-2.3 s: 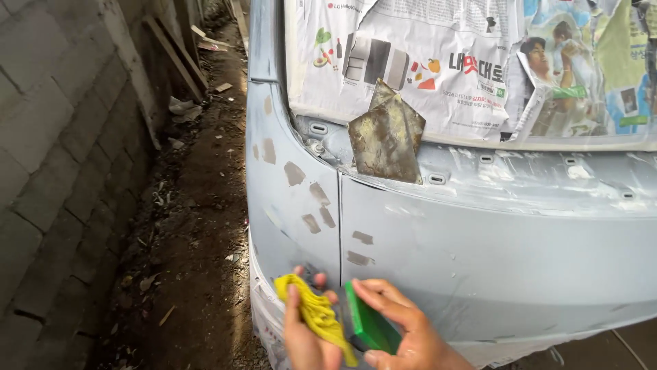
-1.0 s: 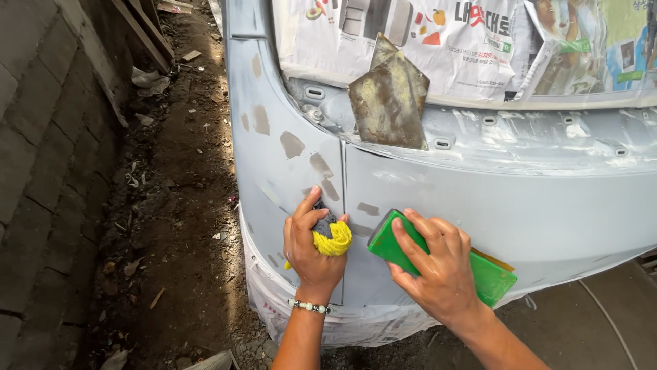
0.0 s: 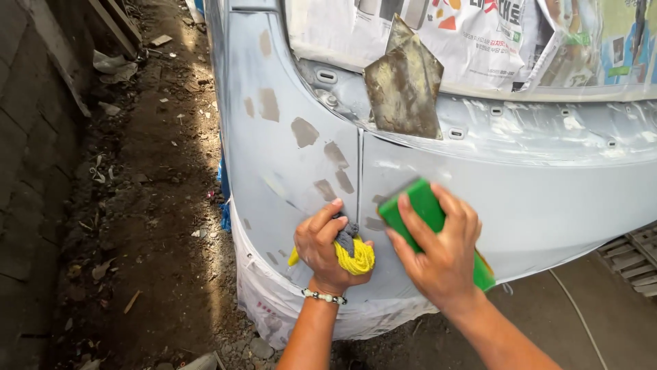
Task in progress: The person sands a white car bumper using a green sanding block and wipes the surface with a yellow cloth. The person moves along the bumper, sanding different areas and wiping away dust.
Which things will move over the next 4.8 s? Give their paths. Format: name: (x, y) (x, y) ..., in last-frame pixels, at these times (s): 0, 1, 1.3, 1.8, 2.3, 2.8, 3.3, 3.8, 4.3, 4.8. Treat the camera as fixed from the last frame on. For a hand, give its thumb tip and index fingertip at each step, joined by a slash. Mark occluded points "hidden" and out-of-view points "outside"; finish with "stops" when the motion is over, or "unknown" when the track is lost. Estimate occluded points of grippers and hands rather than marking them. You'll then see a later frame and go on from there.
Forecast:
green sanding block: (436, 236) (414, 320) (434, 311) (463, 287) (469, 270) (441, 223) (424, 225) (407, 243) (430, 197) (434, 214)
yellow and grey cloth: (349, 251) (321, 239) (417, 275) (437, 179) (380, 247) (353, 252) stops
left hand: (370, 233)/(342, 219) (266, 226)/(310, 212) (418, 288)/(416, 252) (452, 177)/(437, 174) (393, 241)/(402, 220) (366, 245)/(350, 225) (362, 249)/(343, 225) stops
right hand: (390, 235)/(399, 199) (403, 302)/(402, 251) (453, 271)/(429, 228) (467, 243)/(473, 195) (441, 255)/(476, 212) (390, 212)/(399, 180) (383, 217)/(388, 183) (372, 243)/(368, 209) (393, 189)/(409, 149) (398, 215)/(423, 168)

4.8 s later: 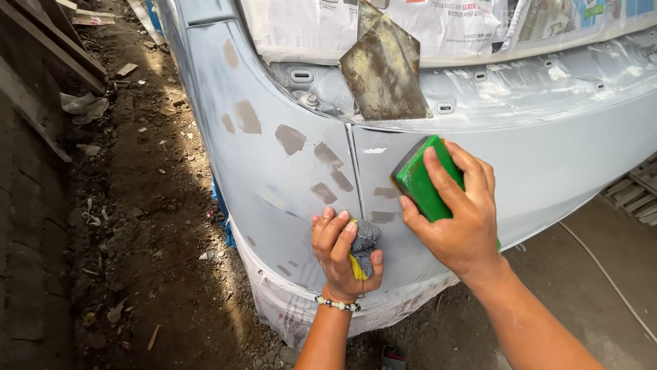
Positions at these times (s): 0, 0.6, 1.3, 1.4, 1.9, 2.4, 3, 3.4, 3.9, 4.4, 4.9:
green sanding block: (443, 195) (438, 212) (473, 237) (484, 237) (512, 236) (483, 249) (484, 196) (435, 202) (427, 183) (442, 192) (442, 210)
yellow and grey cloth: (360, 248) (363, 250) (422, 276) (435, 279) (465, 291) (445, 298) (349, 252) (344, 251) (336, 234) (340, 234) (347, 245)
left hand: (377, 247)/(353, 227) (379, 247)/(355, 226) (455, 269)/(446, 219) (460, 268)/(457, 222) (467, 266)/(465, 232) (448, 280)/(449, 238) (361, 235)/(349, 216) (358, 244)/(338, 223) (352, 231)/(343, 209) (357, 228)/(339, 207) (360, 231)/(338, 206)
right hand: (405, 202)/(425, 150) (392, 215)/(428, 169) (448, 275)/(478, 222) (458, 278)/(484, 221) (496, 272)/(515, 214) (466, 302)/(476, 221) (412, 199)/(424, 156) (375, 209)/(388, 169) (383, 176)/(394, 145) (402, 185)/(417, 153) (385, 218)/(385, 188)

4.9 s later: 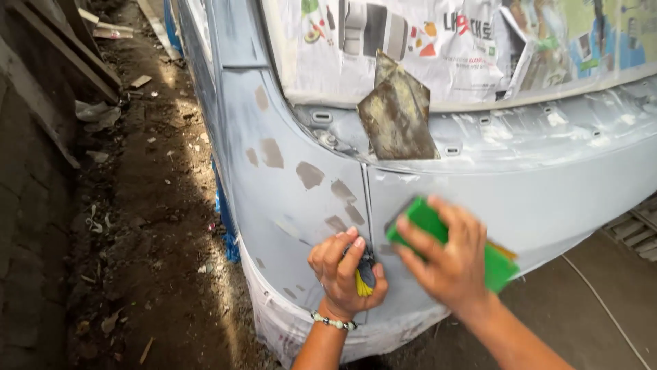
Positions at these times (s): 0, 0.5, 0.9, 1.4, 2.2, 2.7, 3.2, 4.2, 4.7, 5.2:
green sanding block: (452, 246) (454, 252) (469, 229) (459, 228) (452, 222) (452, 222) (450, 228) (455, 227) (489, 258) (510, 268)
yellow and grey cloth: (363, 274) (364, 271) (365, 266) (363, 271) (359, 271) (357, 270) (357, 273) (362, 271) (376, 212) (421, 257)
left hand: (374, 261)/(357, 238) (376, 257)/(359, 239) (375, 255)/(359, 240) (374, 258)/(357, 242) (372, 260)/(354, 245) (370, 262)/(350, 246) (371, 263)/(351, 247) (372, 259)/(353, 245) (388, 198)/(375, 176) (422, 227)/(430, 208)
right hand: (398, 249)/(401, 223) (399, 263)/(394, 239) (418, 223)/(430, 196) (404, 225)/(414, 197) (397, 218)/(400, 189) (395, 215)/(398, 187) (392, 223)/(393, 195) (400, 225)/(399, 197) (456, 259)/(468, 224) (486, 256)/(499, 220)

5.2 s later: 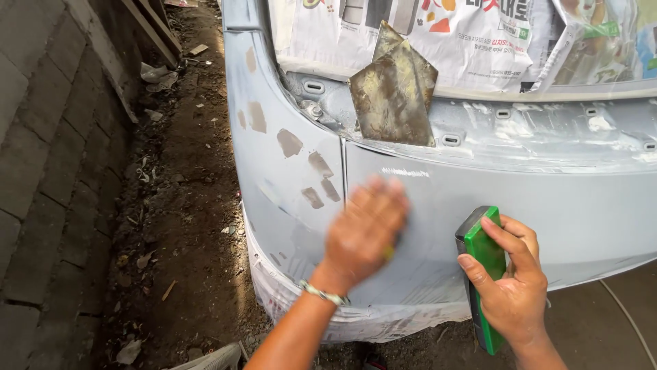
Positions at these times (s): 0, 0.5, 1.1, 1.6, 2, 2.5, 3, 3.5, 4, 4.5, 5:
green sanding block: (485, 277) (461, 267) (424, 230) (405, 226) (418, 214) (415, 206) (433, 237) (411, 250) (407, 230) (398, 232) (391, 234)
yellow and grey cloth: (384, 245) (383, 264) (350, 274) (342, 277) (340, 276) (340, 274) (342, 274) (344, 276) (345, 273) stops
left hand: (393, 215)/(402, 196) (411, 280)/(424, 268) (363, 262)/(359, 249) (354, 263)/(345, 249) (353, 263)/(345, 250) (351, 260)/(345, 247) (355, 261)/(345, 247) (358, 260)/(348, 247) (357, 262)/(346, 248) (356, 257)/(340, 251) (357, 254)/(339, 249)
right hand: (462, 260)/(483, 223) (436, 255)/(457, 215) (366, 222)/(363, 188) (353, 227)/(341, 197) (359, 214)/(347, 182) (364, 203)/(353, 167) (384, 232)/(381, 201) (362, 248)/(354, 219) (362, 226)/(356, 197) (349, 232)/(344, 200) (339, 231)/(329, 203)

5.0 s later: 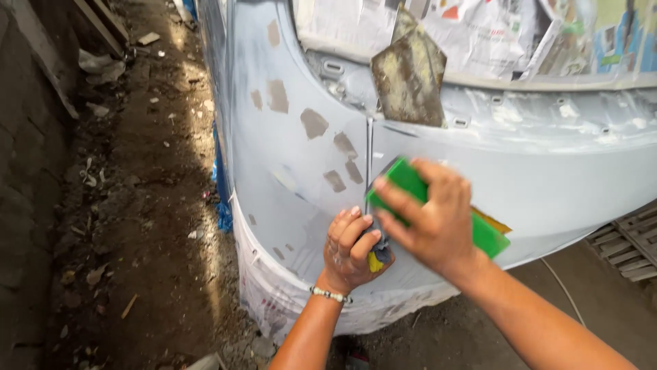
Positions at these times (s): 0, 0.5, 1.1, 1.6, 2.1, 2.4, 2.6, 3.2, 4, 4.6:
green sanding block: (438, 210) (466, 212) (544, 242) (505, 269) (500, 268) (499, 266) (499, 268) (518, 210) (476, 204) (480, 186)
yellow and grey cloth: (377, 252) (390, 245) (481, 231) (434, 246) (439, 252) (426, 235) (440, 254) (415, 252) (398, 260) (396, 261)
left hand: (386, 237)/(376, 232) (401, 237)/(393, 227) (479, 215)/(478, 204) (441, 248)/(430, 230) (445, 252)/(434, 236) (439, 238)/(424, 221) (444, 254)/(433, 236) (422, 249)/(410, 237) (414, 258)/(395, 244) (411, 260)/(392, 246)
right hand: (379, 213)/(378, 184) (406, 218)/(407, 183) (528, 225)/(554, 187) (484, 257)/(496, 217) (478, 256)/(487, 218) (477, 256)/(487, 217) (476, 256)/(486, 217) (451, 215)/(459, 179) (400, 208)/(387, 178) (405, 188)/(398, 154)

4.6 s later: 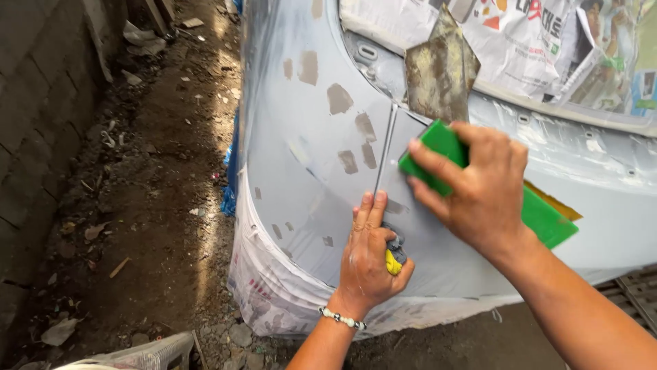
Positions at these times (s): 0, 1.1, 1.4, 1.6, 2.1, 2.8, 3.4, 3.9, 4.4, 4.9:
green sanding block: (488, 187) (477, 202) (491, 182) (507, 203) (543, 248) (512, 254) (507, 257) (471, 238) (478, 247) (457, 250)
yellow and grey cloth: (393, 254) (395, 255) (395, 252) (409, 248) (448, 251) (413, 271) (395, 279) (372, 268) stops
left hand: (408, 257)/(392, 238) (408, 256)/(394, 236) (410, 255)/(396, 237) (422, 248)/(409, 231) (462, 246)/(462, 248) (420, 265)/(414, 255) (408, 274)/(396, 264) (384, 263)/(369, 252) (383, 262)/(368, 251) (385, 268)/(370, 253)
right hand: (415, 181)/(414, 145) (406, 203)/(399, 165) (422, 174)/(427, 137) (456, 192)/(477, 149) (516, 223)/(550, 184) (457, 244)/(477, 212) (443, 260)/(459, 221) (403, 249)/(401, 212) (415, 256)/(415, 219) (391, 251)/(395, 215)

